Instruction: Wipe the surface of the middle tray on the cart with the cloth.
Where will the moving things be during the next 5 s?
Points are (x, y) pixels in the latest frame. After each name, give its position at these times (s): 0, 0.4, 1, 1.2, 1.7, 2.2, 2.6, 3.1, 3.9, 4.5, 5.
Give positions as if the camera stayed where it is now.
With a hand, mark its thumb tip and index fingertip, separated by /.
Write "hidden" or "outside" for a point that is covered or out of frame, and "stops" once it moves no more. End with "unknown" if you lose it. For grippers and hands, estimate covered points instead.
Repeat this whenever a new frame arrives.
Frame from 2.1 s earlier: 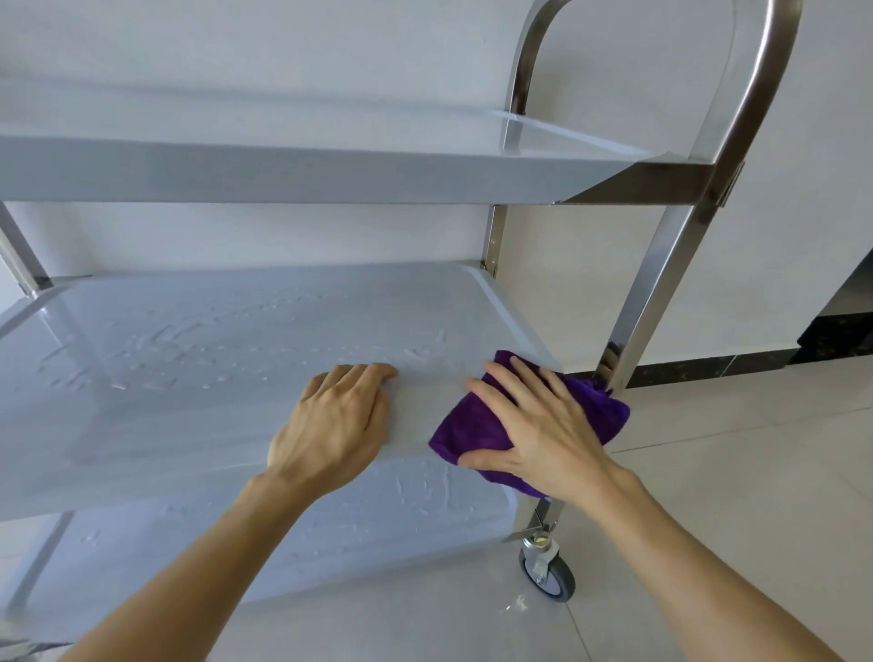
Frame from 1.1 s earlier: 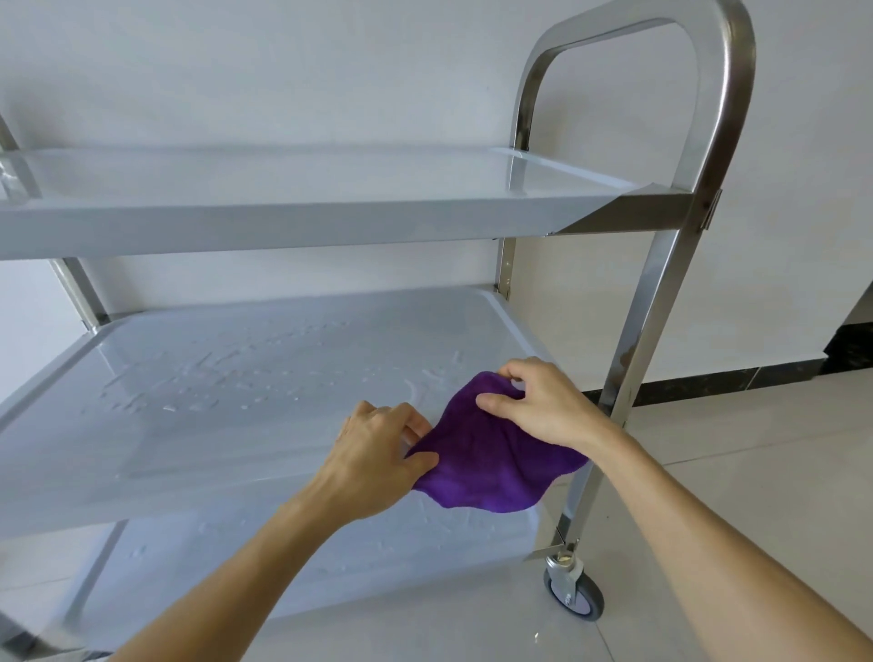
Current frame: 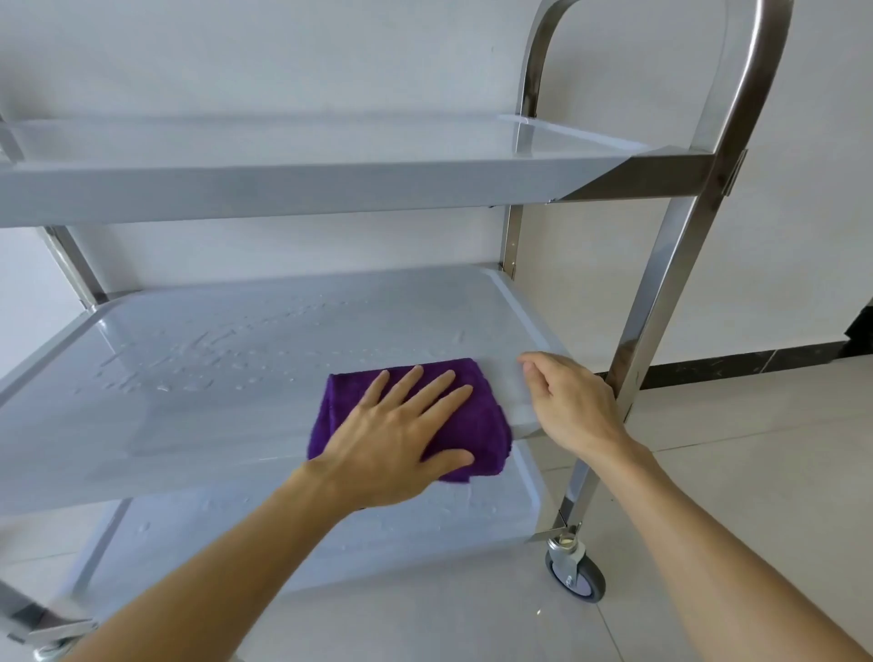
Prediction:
purple cloth: (409, 419) (384, 422) (414, 354) (398, 385) (434, 318) (304, 324) (330, 389) (381, 422) (184, 451) (213, 445) (201, 441)
left hand: (467, 452)/(466, 383) (428, 400)/(433, 363) (462, 348)/(457, 319) (439, 391)/(451, 349) (474, 315)/(471, 291) (340, 313)/(338, 290) (378, 391)/(381, 346) (450, 463)/(441, 378) (255, 499)/(264, 397) (269, 495)/(287, 402) (273, 488)/(276, 389)
right hand: (532, 361)/(521, 358) (528, 370)/(522, 361) (510, 369)/(510, 337) (512, 369)/(510, 338) (512, 368)/(509, 335) (514, 365)/(512, 335) (516, 366)/(514, 339) (528, 368)/(521, 345) (410, 377)/(416, 356) (366, 386)/(374, 353) (362, 388)/(372, 354)

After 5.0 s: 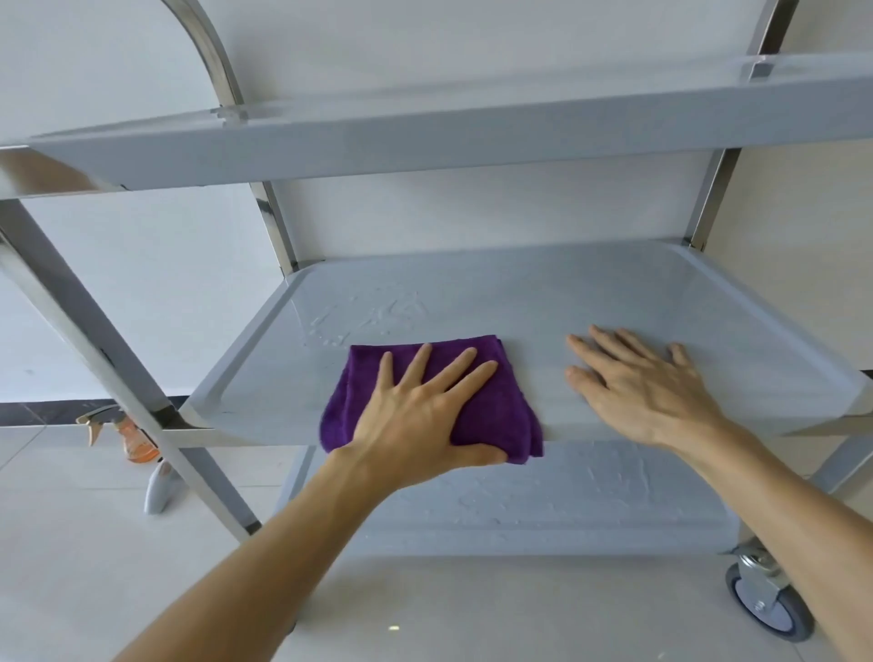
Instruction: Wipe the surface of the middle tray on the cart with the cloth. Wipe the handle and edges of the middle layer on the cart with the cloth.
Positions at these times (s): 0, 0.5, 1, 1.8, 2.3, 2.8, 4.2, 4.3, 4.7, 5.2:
purple cloth: (430, 400) (343, 405) (334, 409) (306, 410) (307, 418) (161, 387) (122, 355) (151, 392) (55, 266) (120, 375)
left hand: (506, 455)/(493, 356) (398, 457)/(401, 362) (391, 456)/(393, 361) (375, 450)/(357, 355) (364, 451)/(353, 371) (134, 354)/(145, 402) (136, 311)/(67, 304) (162, 354)/(106, 351) (51, 205)/outside (139, 330)/(87, 327)
right hand: (574, 363)/(572, 328) (578, 365)/(572, 335) (490, 370)/(490, 336) (452, 363)/(454, 333) (392, 371)/(401, 343) (381, 378)/(392, 348) stops

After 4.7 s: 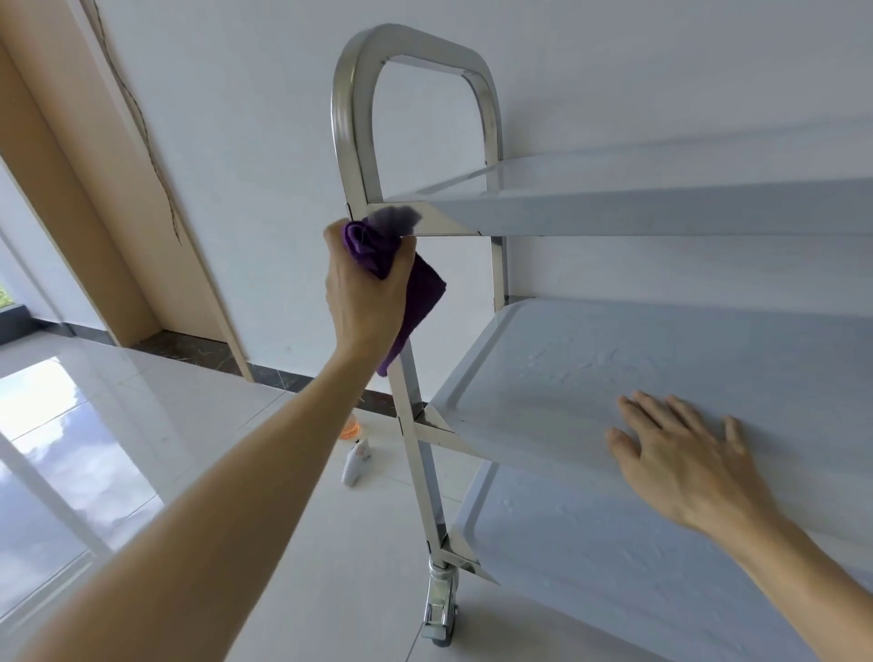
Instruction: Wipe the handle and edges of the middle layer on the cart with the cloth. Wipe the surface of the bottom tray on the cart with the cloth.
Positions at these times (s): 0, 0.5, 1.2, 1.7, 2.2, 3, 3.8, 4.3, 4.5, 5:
purple cloth: (396, 283) (405, 370) (353, 469) (418, 553) (581, 566) (633, 589) (565, 439) (538, 400) (546, 378) (681, 421)
left hand: (407, 239)/(370, 238) (422, 338)/(394, 330) (383, 406)/(339, 407) (467, 442)/(426, 462) (661, 517)/(597, 466) (499, 468)/(489, 423) (459, 480)/(465, 461) (462, 481)/(465, 480) (483, 476)/(484, 470) (485, 461)/(491, 470)
right hand: (614, 428)/(619, 393) (614, 429)/(619, 393) (636, 501)/(635, 446) (647, 567)/(643, 497) (684, 545)/(647, 539) (595, 568)/(589, 477) (520, 444)/(524, 402) (500, 402)/(502, 372) (511, 378)/(518, 355) (632, 416)/(637, 383)

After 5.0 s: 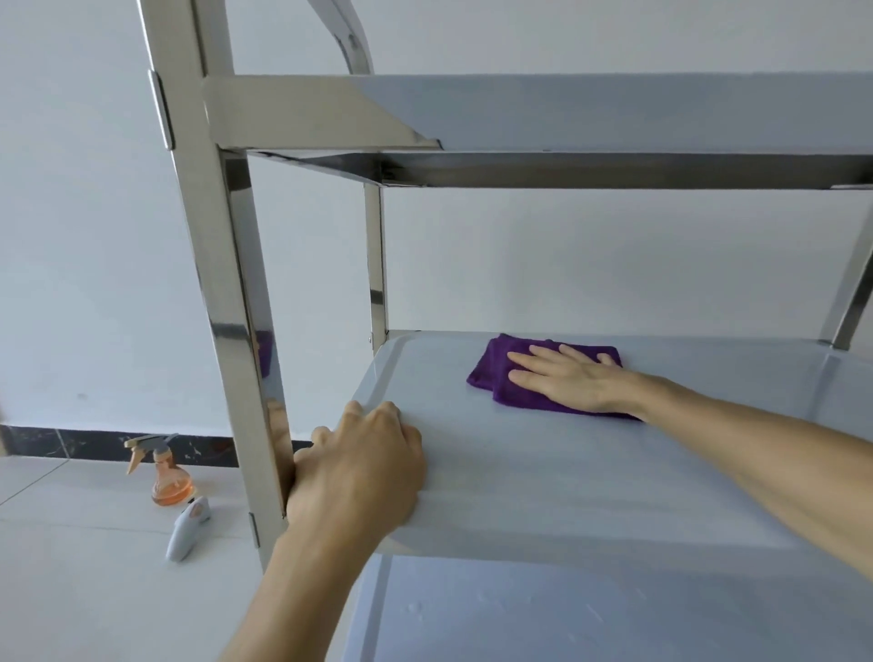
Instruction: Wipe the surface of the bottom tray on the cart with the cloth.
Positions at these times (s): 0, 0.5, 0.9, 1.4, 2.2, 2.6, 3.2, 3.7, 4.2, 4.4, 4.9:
purple cloth: (548, 374) (574, 466) (602, 452) (574, 354) (666, 503) (647, 489) (808, 480) (680, 474) outside outside outside
left hand: (393, 414)/(395, 433) (402, 416)/(395, 416) (475, 414)/(478, 397) (484, 410)/(475, 434) (485, 400)/(478, 416) (565, 479)/(552, 453) (538, 466)/(537, 437) (499, 432)/(481, 433) (784, 494)/(735, 459) outside/(839, 467) (810, 563)/(814, 483)
right hand: (513, 372)/(510, 353) (557, 476)/(521, 429) (586, 456)/(545, 414) (544, 348)/(547, 332) (670, 570)/(621, 459) (650, 556)/(634, 452) (850, 527)/(832, 454) (701, 529)/(675, 449) outside outside outside

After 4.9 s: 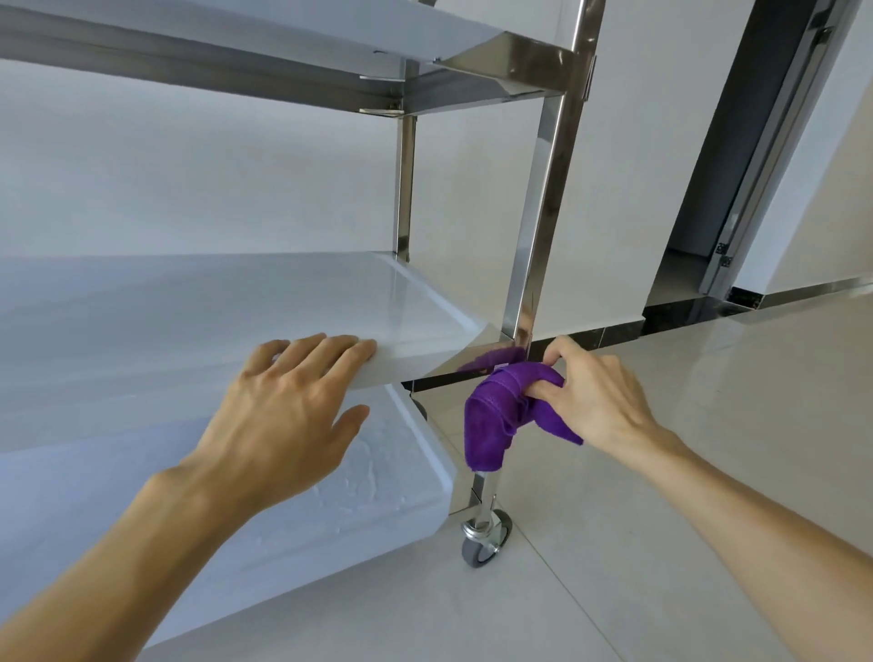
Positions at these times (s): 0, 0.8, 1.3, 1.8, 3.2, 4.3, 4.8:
purple cloth: (513, 407) (490, 395) (472, 408) (465, 466) (378, 478) (471, 486) (323, 544)
left hand: (351, 418)/(354, 353) (355, 407)/(354, 343) (341, 394)/(353, 337) (338, 388)/(351, 333) (222, 553)/(237, 518) (280, 576)/(280, 522) (231, 579)/(236, 522)
right hand: (521, 379)/(546, 371) (466, 370)/(510, 346) (456, 385)/(488, 364) (453, 454)/(480, 419) (357, 499)/(360, 447) (434, 481)/(438, 447) (282, 556)/(275, 507)

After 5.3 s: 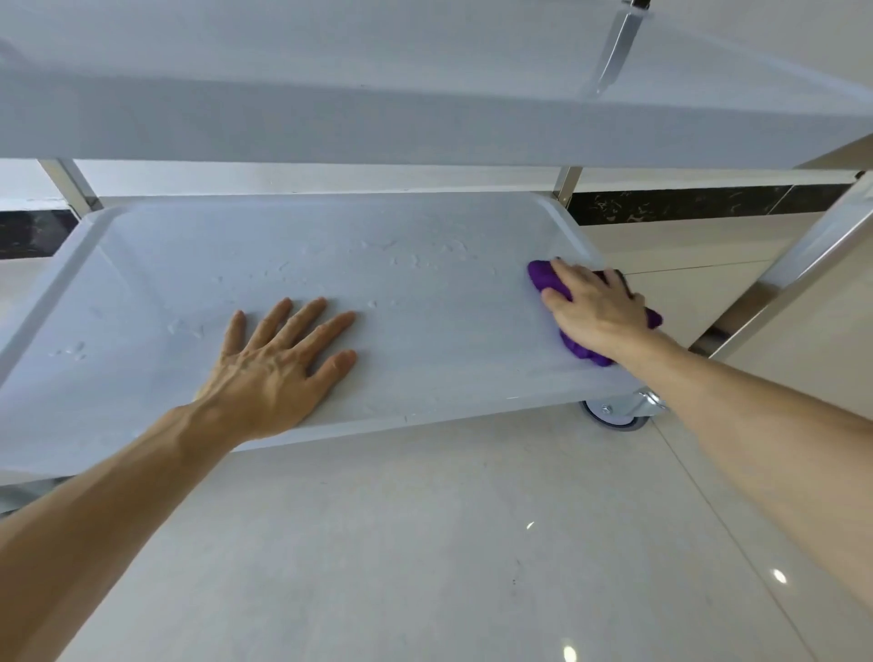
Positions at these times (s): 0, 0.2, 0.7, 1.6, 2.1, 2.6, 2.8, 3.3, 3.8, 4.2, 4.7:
purple cloth: (589, 310) (477, 326) (624, 342) (534, 251) (508, 261) (417, 234) (393, 242) (494, 204) (478, 204) (438, 255) (428, 317)
left hand: (345, 351)/(347, 304) (340, 349)/(344, 302) (337, 350)/(342, 300) (333, 339)/(337, 295) (339, 309)/(329, 296) (347, 306)/(336, 270) (348, 306)/(337, 269) (354, 304)/(341, 265) (355, 307)/(341, 268) (358, 310)/(347, 275) (357, 332)/(366, 274)
right hand: (550, 287)/(553, 260) (433, 325)/(432, 279) (598, 318)/(595, 286) (500, 246)/(501, 223) (514, 277)/(484, 247) (399, 243)/(379, 214) (412, 258)/(369, 241) (478, 206)/(465, 196) (478, 214)/(456, 192) (446, 280)/(410, 252) (457, 269)/(455, 249)

